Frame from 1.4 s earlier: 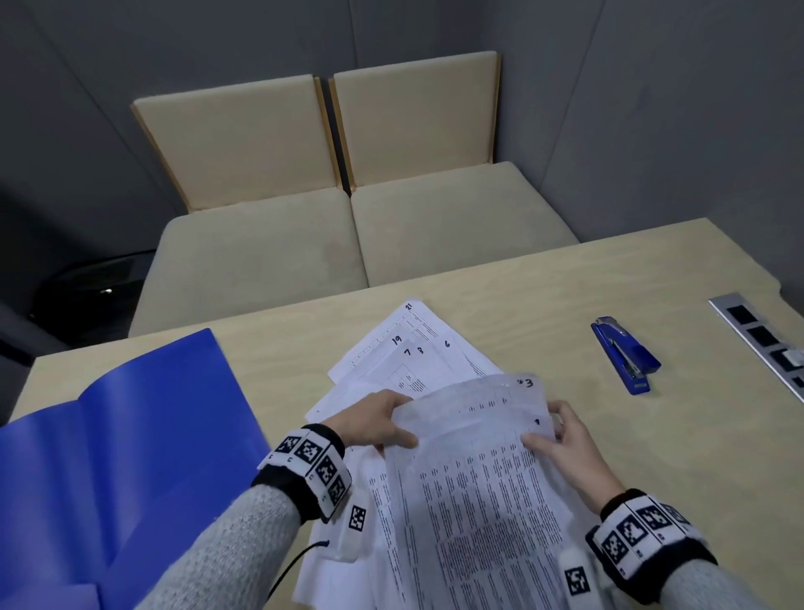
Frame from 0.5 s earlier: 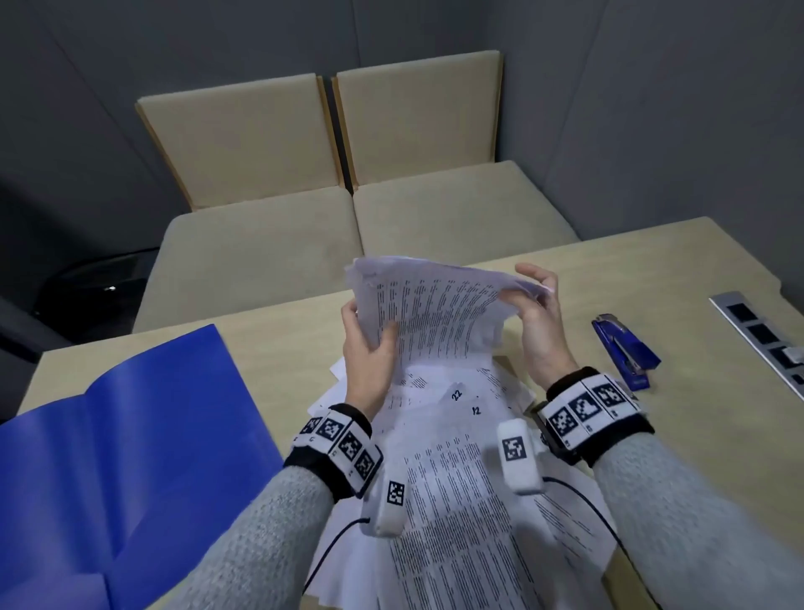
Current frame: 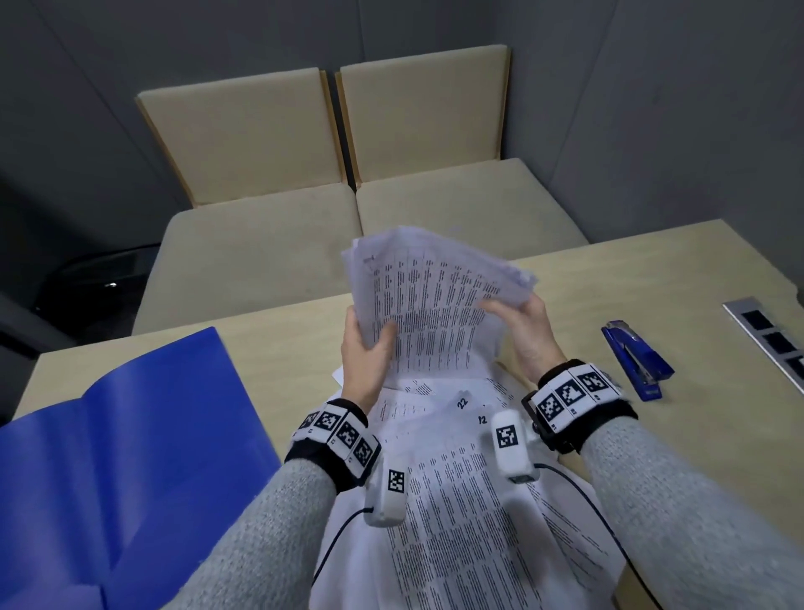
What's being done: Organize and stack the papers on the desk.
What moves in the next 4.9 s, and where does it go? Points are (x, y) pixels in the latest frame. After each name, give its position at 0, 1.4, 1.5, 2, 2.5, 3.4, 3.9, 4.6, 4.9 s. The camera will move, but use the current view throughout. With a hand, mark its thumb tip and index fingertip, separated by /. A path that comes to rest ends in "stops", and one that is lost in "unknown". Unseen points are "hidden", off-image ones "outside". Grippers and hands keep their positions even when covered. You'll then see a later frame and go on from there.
stack of printed papers: (433, 308) (479, 508) (482, 515) (480, 528) (474, 518) (472, 510) (471, 525) stops
pile of loose numbered papers: (452, 491) (412, 435) (412, 444) (419, 429) (408, 446) (405, 449) (412, 444) (408, 446) (411, 422)
left hand: (391, 317)/(382, 302) (410, 411)/(421, 363) (430, 417)/(427, 378) (416, 405)/(415, 400) (433, 404)/(439, 399) (425, 399)/(430, 394) (426, 404)/(416, 370) (436, 411)/(439, 401) (403, 375)/(402, 366)
right hand: (476, 300)/(482, 287) (505, 434)/(498, 424) (503, 436)/(504, 437) (500, 450)/(512, 458) (487, 440)/(491, 436) (480, 429)/(489, 432) (486, 443)/(493, 446) (479, 445)/(476, 441) (477, 449)/(473, 445)

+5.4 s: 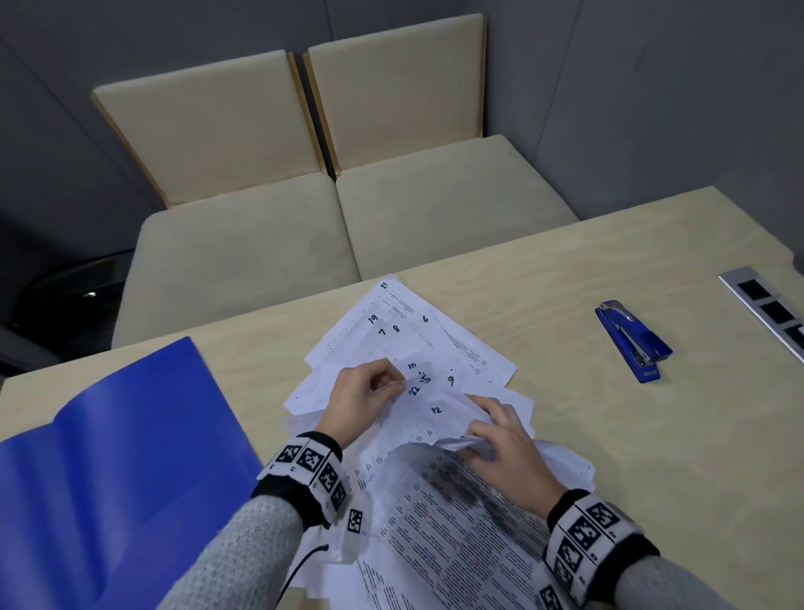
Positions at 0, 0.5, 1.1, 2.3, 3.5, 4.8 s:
stack of printed papers: (462, 531) (460, 532) (455, 530) (453, 527) (453, 532) (445, 521)
pile of loose numbered papers: (402, 428) (397, 430) (397, 429) (398, 429) (395, 425) (387, 423)
printed sheet numbered 7: (377, 343) (377, 343) (377, 343) (377, 343) (377, 343) (414, 401)
left hand: (406, 384)/(401, 387) (395, 379)/(394, 386) (395, 385)/(385, 386) (395, 378)/(384, 392) (386, 408)/(395, 399) (398, 405)/(392, 401)
right hand: (461, 452)/(468, 456) (458, 455)/(464, 457) (456, 451)/(460, 452) (453, 447)/(455, 450) (456, 447)/(464, 450) (457, 439)/(451, 440)

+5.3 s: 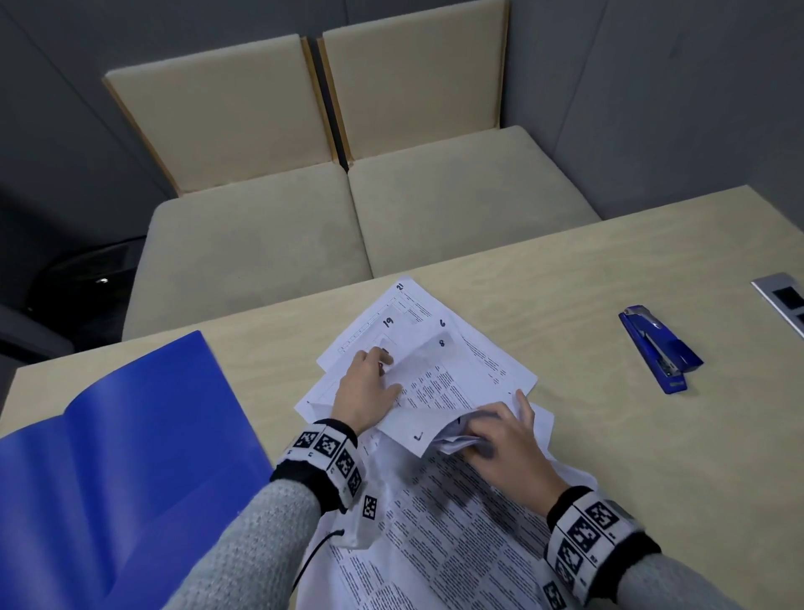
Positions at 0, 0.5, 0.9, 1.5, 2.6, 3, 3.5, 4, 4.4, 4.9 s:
pile of loose numbered papers: (408, 428) (412, 445) (406, 431) (415, 427) (407, 430) (408, 423) (402, 428) (425, 443) (410, 428) (408, 425)
printed sheet numbered 5: hidden hidden hidden hidden hidden hidden (458, 387) (463, 400) (446, 348) (433, 325)
printed sheet numbered 6: (447, 333) (447, 333) (447, 333) (447, 333) (447, 333) hidden hidden hidden hidden (471, 383)
printed sheet numbered 7: (415, 428) (421, 456) (423, 443) (425, 423) (419, 429) hidden hidden hidden hidden (436, 406)
printed sheet numbered 8: (433, 375) (452, 411) hidden hidden hidden hidden hidden hidden hidden (459, 404)
left hand: (398, 384)/(392, 364) (408, 408)/(403, 410) (381, 375)/(373, 362) (397, 389)/(378, 394) (386, 389)/(388, 381) (390, 384)/(384, 376) (398, 352)/(403, 382) (436, 417)/(423, 411) (382, 322)/(387, 292) (324, 326)/(383, 270)
right hand: (462, 446)/(453, 442) (478, 456)/(469, 454) (474, 458)/(465, 452) (473, 459)/(465, 451) (467, 462)/(460, 452) (472, 460)/(467, 448) (475, 447)/(466, 444) (481, 462)/(463, 443) (481, 452)/(488, 465) (477, 448)/(482, 458)

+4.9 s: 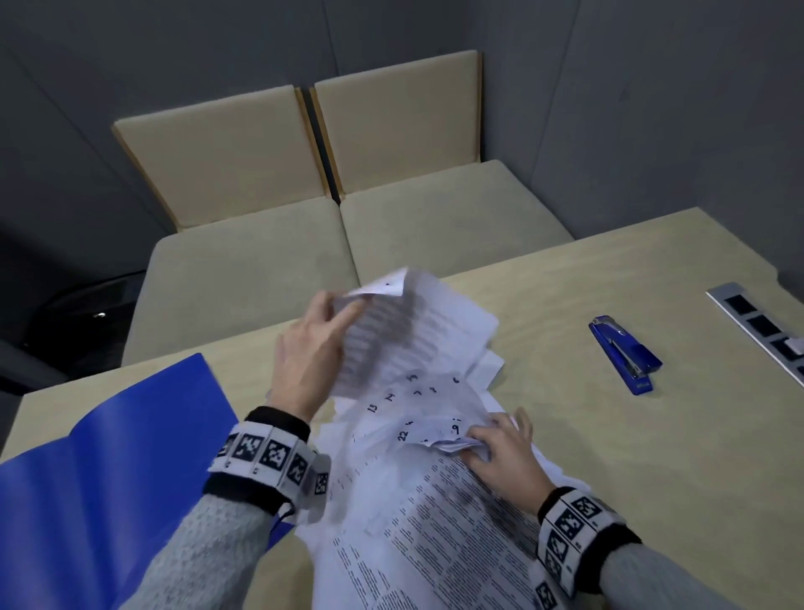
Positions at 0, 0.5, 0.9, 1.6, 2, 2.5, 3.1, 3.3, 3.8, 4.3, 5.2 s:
stack of printed papers: (455, 531) (468, 529) (462, 541) (478, 497) (476, 508) (461, 533) (465, 542) (465, 536) (462, 409) (538, 483) (481, 551)
pile of loose numbered papers: (396, 428) (381, 455) (381, 455) (385, 462) (426, 438) (411, 439) (356, 487) (356, 487) (356, 487) (399, 514) (392, 479)
printed sheet numbered 5: (415, 333) (341, 260) (291, 316) (466, 380) (475, 408) hidden hidden hidden hidden hidden hidden
printed sheet numbered 6: (452, 387) (453, 386) (453, 386) hidden hidden (447, 389) (382, 266) (384, 286) (382, 367) hidden hidden
printed sheet numbered 8: (435, 396) (420, 406) stops
left hand: (318, 338)/(368, 286) (227, 293)/(248, 263) (182, 325)/(210, 299) (419, 383)/(431, 384) (452, 371)/(456, 352) (458, 363)/(448, 374) (278, 173)/(291, 168) (299, 162)/(317, 163) (459, 264)/(468, 276) (390, 396)/(388, 382) (405, 377)/(406, 377)
right hand: (461, 450)/(466, 458) (467, 441)/(472, 432) (481, 456)/(476, 448) (494, 422)/(490, 427) (505, 450)/(501, 394) (487, 462)/(481, 454) (484, 448)/(482, 448) (489, 445)/(483, 443) (494, 341)/(492, 343) (551, 394)/(544, 350) (483, 461)/(463, 457)

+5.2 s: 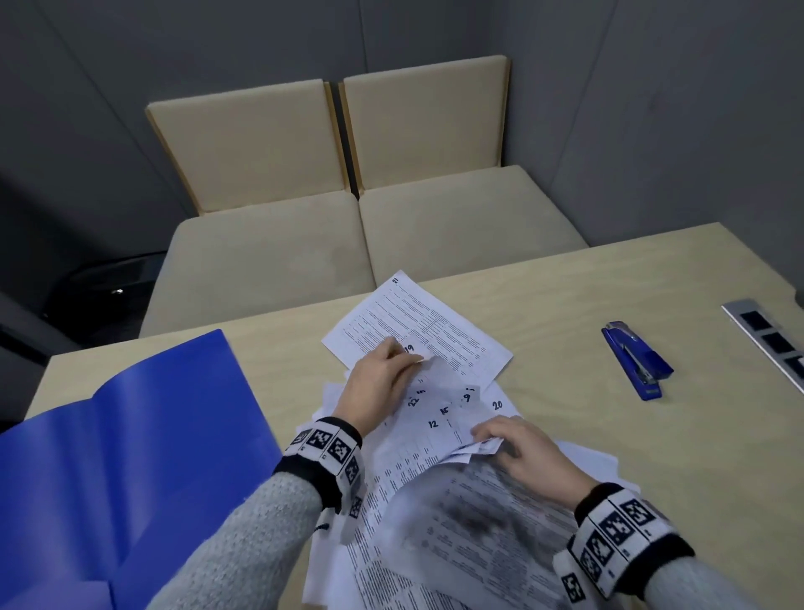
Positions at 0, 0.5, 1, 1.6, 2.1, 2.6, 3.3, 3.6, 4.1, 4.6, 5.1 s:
stack of printed papers: (484, 535) (474, 528) (478, 372) (519, 465) (493, 503) (482, 506) (511, 318) (528, 442) (488, 510) (483, 521) (477, 519)
pile of loose numbered papers: (402, 459) (384, 458) (384, 458) (384, 458) (414, 430) (415, 524) (415, 524) (415, 524) (421, 423) (423, 422) (411, 576)
printed sheet numbered 7: (421, 377) (412, 290) (488, 283) hidden hidden hidden hidden hidden hidden hidden hidden
printed sheet numbered 8: (433, 380) (433, 380) (433, 380) (433, 380) (429, 371) (436, 345) (510, 196) (511, 305) hidden hidden hidden
printed sheet numbered 9: (467, 400) (467, 400) (467, 400) (467, 400) (467, 400) (467, 400) (467, 400) (463, 395) (456, 388) (445, 392) (430, 373)
left hand: (421, 362)/(421, 364) (310, 225)/(323, 225) (417, 209)/(415, 233) (395, 312)/(402, 326) (424, 365)/(417, 365) (408, 309)/(418, 296) (433, 195)/(437, 237) (392, 295)/(402, 302) (445, 392)/(445, 381) (445, 389)/(444, 385) (439, 336)/(435, 343)
right hand: (491, 450)/(471, 444) (484, 445)/(475, 451) (526, 328)/(516, 313) (527, 379)/(519, 341) (502, 429)/(500, 410) (502, 432)/(489, 427) (557, 244)/(555, 245) (552, 341)/(555, 332) (499, 434)/(495, 431) (487, 440)/(480, 446) (496, 440)/(485, 448)

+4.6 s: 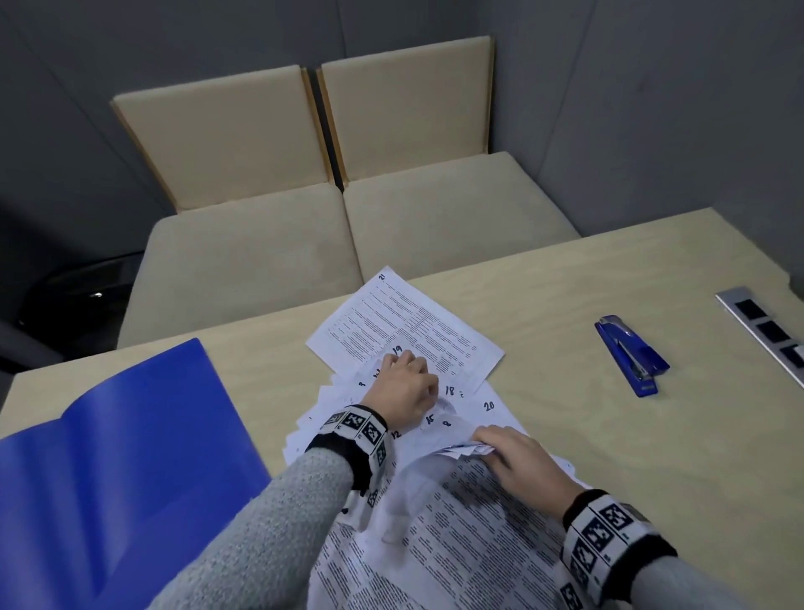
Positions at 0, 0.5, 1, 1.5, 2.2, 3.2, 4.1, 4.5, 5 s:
stack of printed papers: (477, 535) (471, 533) (499, 464) (495, 366) (511, 489) (464, 535) (465, 537) (459, 539) (456, 538)
pile of loose numbered papers: (408, 447) outside outside outside outside (383, 457) (381, 456) (386, 463) (384, 471)
printed sheet numbered 9: (433, 402) (415, 388) (365, 270) (390, 373) hidden hidden hidden hidden hidden
left hand: (434, 395)/(434, 390) (425, 342)/(422, 351) (300, 156)/(308, 153) (441, 234)/(446, 245) (388, 388)/(384, 400) (409, 440)/(429, 426) (377, 394)/(381, 393) (382, 396)/(382, 401) (369, 388)/(368, 388)
right hand: (480, 449)/(473, 455) (489, 448)/(478, 458) (546, 394)/(538, 398) (530, 284)/(516, 249) (535, 391)/(518, 379) (466, 447)/(449, 441) (464, 449)/(445, 436) (463, 448)/(448, 438) (461, 446)/(454, 436)

